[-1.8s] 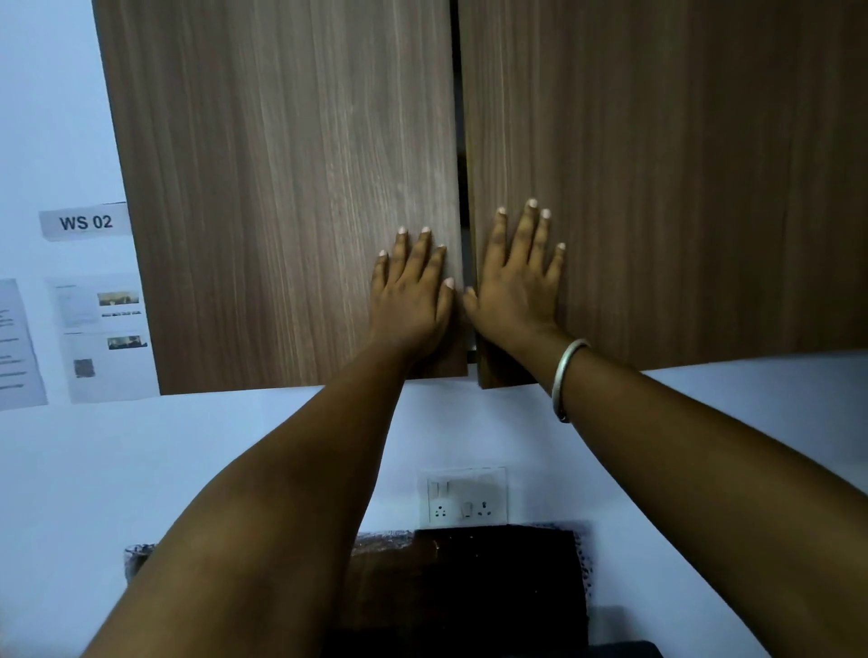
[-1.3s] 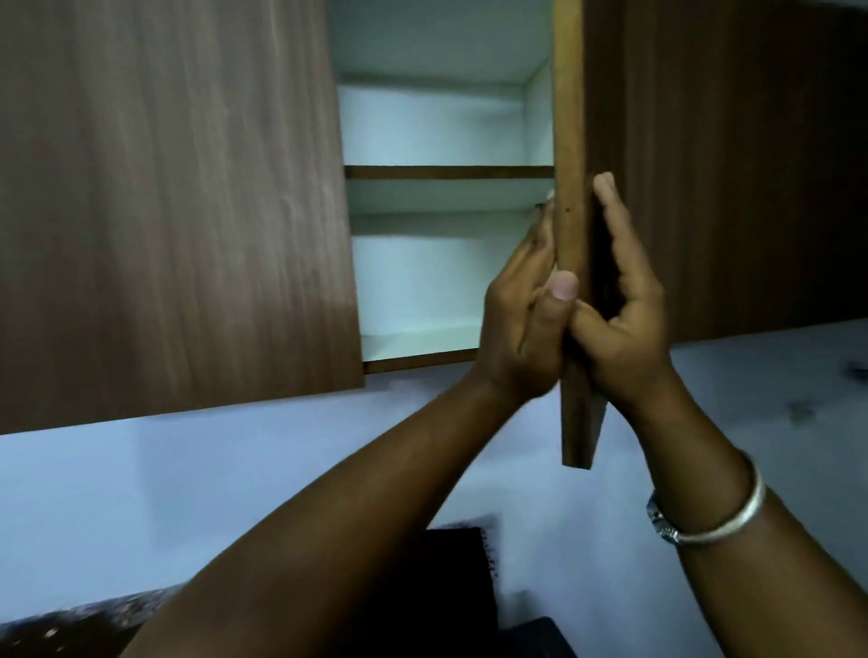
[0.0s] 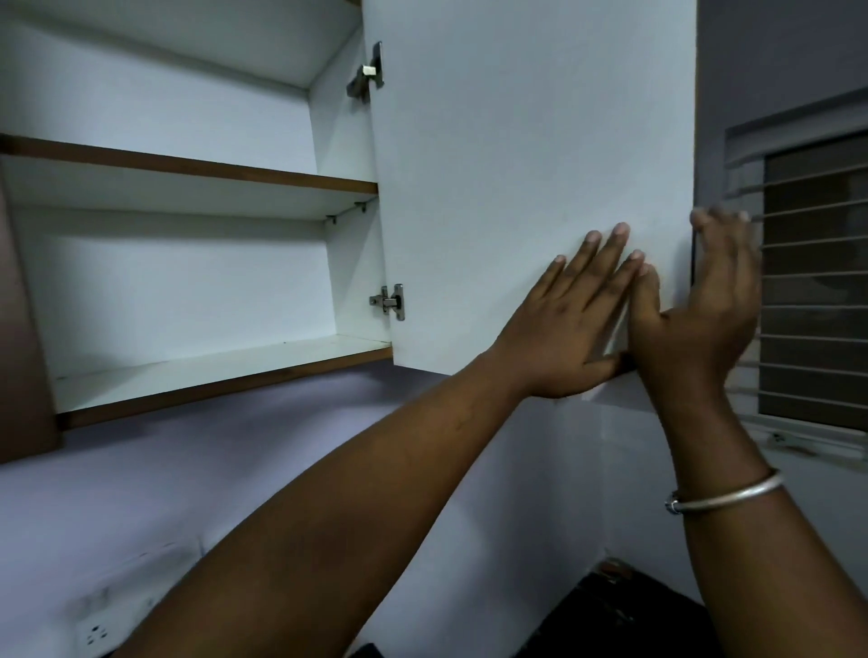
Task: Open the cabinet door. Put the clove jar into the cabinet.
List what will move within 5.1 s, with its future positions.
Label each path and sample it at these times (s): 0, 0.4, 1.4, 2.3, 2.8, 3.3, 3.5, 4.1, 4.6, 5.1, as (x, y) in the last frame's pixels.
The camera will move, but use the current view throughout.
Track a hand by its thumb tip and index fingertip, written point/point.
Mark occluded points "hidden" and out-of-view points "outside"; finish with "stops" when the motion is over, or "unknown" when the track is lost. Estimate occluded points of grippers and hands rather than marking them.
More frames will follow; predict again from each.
wooden cabinet door (right-hinged): (536, 183) (487, 213) hidden hidden hidden hidden hidden hidden hidden hidden
left hand: (626, 349)/(626, 256) (316, 360)/(302, 339) outside unknown
right hand: (656, 264)/(693, 219) (352, 289)/(352, 275) outside unknown

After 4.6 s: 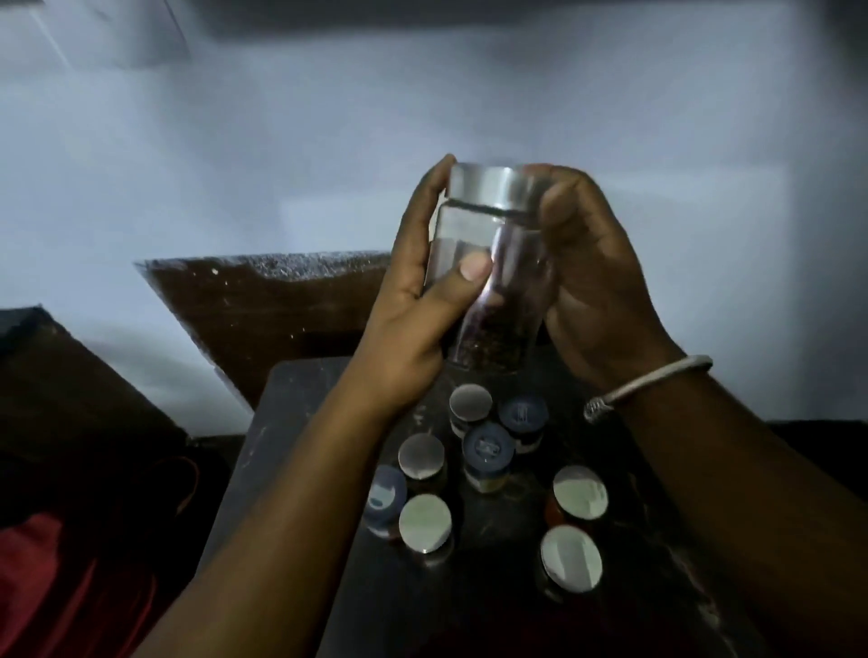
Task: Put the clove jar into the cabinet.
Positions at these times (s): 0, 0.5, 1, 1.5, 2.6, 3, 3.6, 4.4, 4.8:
steel-lidded glass jar labelled Cloves: (491, 269) (514, 145) (511, 214) (501, 227) outside outside outside outside outside
left hand: (477, 247)/(445, 165) (417, 177)/(415, 117) (428, 155)/(513, 170) (448, 161)/(423, 92) outside outside outside outside outside
right hand: (528, 192)/(501, 198) (522, 171)/(538, 62) (530, 170)/(505, 111) (567, 145)/(529, 71) (374, 90)/outside outside outside outside outside

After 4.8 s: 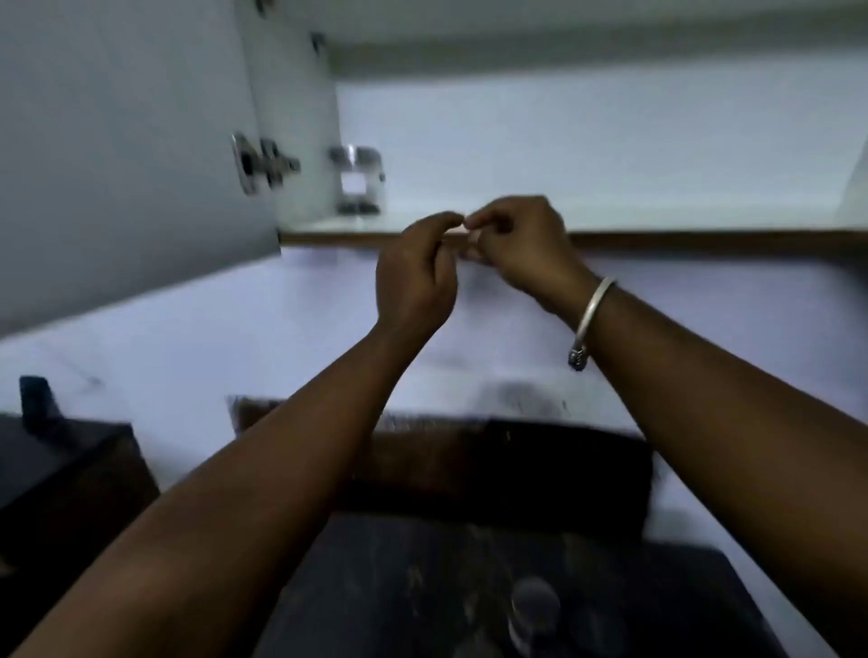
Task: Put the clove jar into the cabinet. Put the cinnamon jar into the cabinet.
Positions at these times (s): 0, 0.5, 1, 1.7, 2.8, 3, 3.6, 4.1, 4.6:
steel-lidded glass jar labelled Cinnamon: outside outside outside outside (631, 500) (584, 362) (430, 126) (398, 174) (397, 171)
left hand: (434, 250)/(451, 226) outside outside (550, 538)/(580, 493) (536, 407)/(572, 365) (502, 291)/(537, 252) (368, 183)/(379, 187) (365, 183)/(378, 194) (363, 177)/(374, 191)
right hand: (475, 243)/(467, 236) outside outside (678, 554)/(627, 499) (657, 476)/(656, 355) (600, 370)/(616, 237) (420, 117)/(438, 76) (389, 170)/(400, 146) (392, 193)/(426, 192)

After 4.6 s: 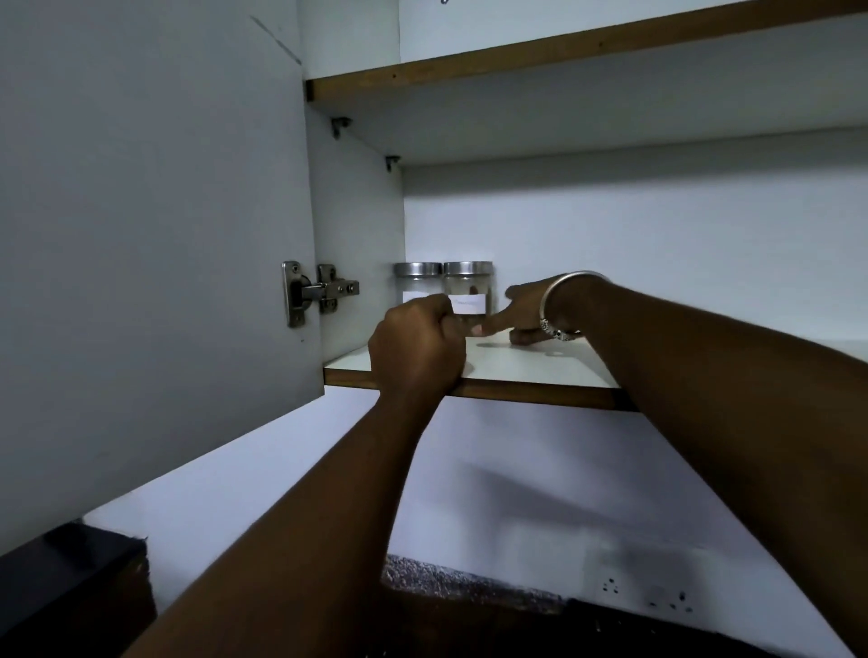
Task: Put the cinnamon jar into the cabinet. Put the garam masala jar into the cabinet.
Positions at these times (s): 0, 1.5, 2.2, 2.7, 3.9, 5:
grey-lidded jar labelled Garam Masala: hidden outside hidden hidden (524, 305) (532, 311)
left hand: (438, 319)/(449, 332) outside outside outside (479, 333)/(483, 348) (533, 349)/(549, 344)
right hand: (467, 328)/(505, 323) outside unknown

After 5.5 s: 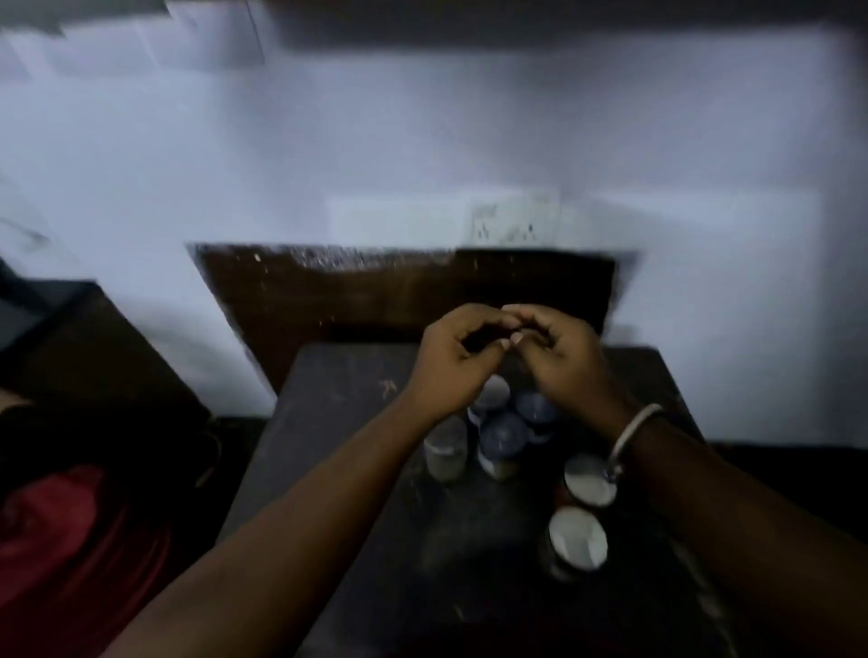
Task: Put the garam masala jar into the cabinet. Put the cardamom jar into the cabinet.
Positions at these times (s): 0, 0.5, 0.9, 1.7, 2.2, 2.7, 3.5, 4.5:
second steel-lidded glass jar labelled Cinnamon: (575, 544) (565, 546) (523, 468) (598, 272) (580, 205) outside outside outside
left hand: (496, 340)/(507, 324) (521, 545)/(533, 503) (525, 425)/(536, 399) (599, 142)/(594, 177) (576, 67)/(561, 115) outside outside outside
right hand: (517, 341)/(505, 316) (569, 548)/(552, 509) (536, 466)/(524, 409) (666, 183)/(614, 136) (617, 138)/(610, 59) outside outside outside

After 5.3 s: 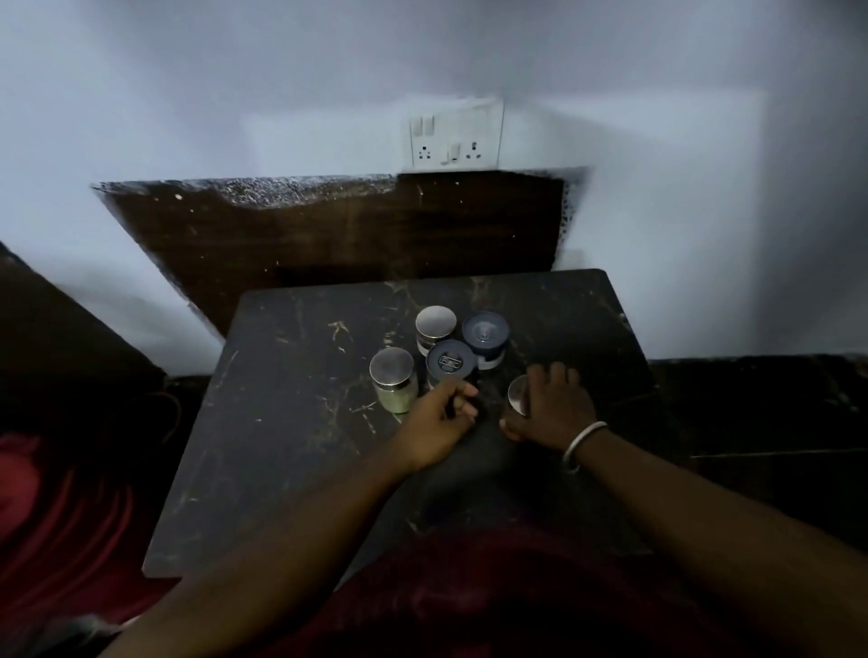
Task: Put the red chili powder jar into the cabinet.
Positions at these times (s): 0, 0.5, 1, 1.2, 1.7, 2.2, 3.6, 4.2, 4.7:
steel-lidded jar of red chilli powder: (526, 400) (505, 390) (471, 195) (499, 201) (490, 181) outside outside outside hidden
left hand: (463, 421)/(473, 400) (477, 381)/(487, 345) (397, 151)/(495, 166) (423, 154)/(478, 168) (412, 99)/(484, 119) outside outside outside (376, 340)/(392, 341)
right hand: (502, 426)/(531, 382) (491, 380)/(501, 349) (536, 154)/(512, 111) (537, 151)/(533, 75) (526, 144)/(523, 71) outside outside outside (391, 355)/(385, 334)

